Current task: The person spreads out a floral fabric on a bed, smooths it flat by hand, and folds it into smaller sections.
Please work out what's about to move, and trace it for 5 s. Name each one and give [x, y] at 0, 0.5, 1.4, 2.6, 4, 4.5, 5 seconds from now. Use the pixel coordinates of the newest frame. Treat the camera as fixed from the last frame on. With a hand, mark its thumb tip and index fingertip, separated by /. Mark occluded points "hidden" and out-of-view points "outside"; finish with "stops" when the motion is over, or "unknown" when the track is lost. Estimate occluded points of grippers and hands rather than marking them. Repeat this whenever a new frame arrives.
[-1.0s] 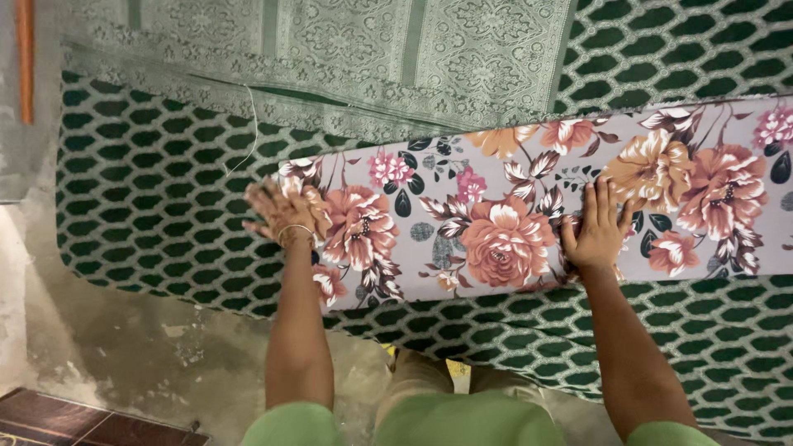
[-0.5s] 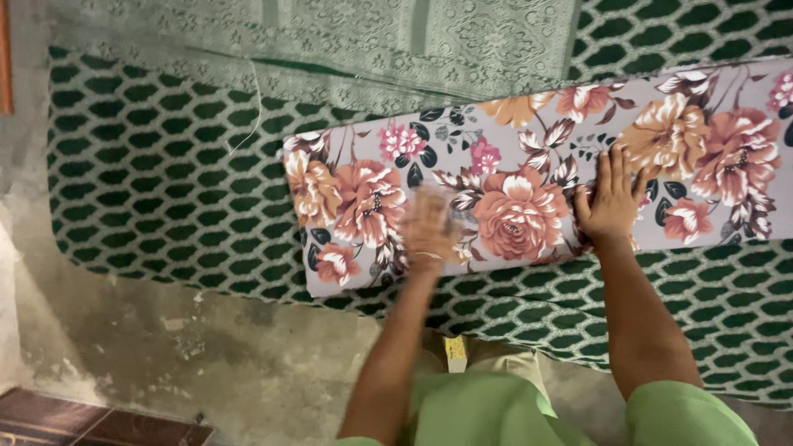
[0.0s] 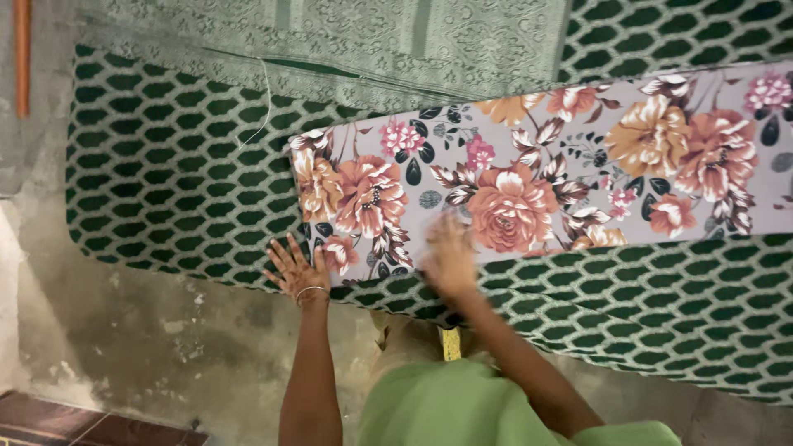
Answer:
folded floral fabric: [590, 168] [590, 168] [571, 139] [642, 123] [692, 171] [664, 184] [665, 156]
left hand: [320, 249]/[288, 234] [364, 253]/[338, 232] [498, 256]/[498, 245] [551, 162]/[516, 135] [444, 85]/[431, 71] [400, 53]/[396, 52] [405, 124]/[401, 96]
right hand: [429, 257]/[435, 226] [687, 260]/[724, 257] outside outside [564, 189]/[591, 154] [503, 67]/[521, 21] [499, 150]/[515, 117]

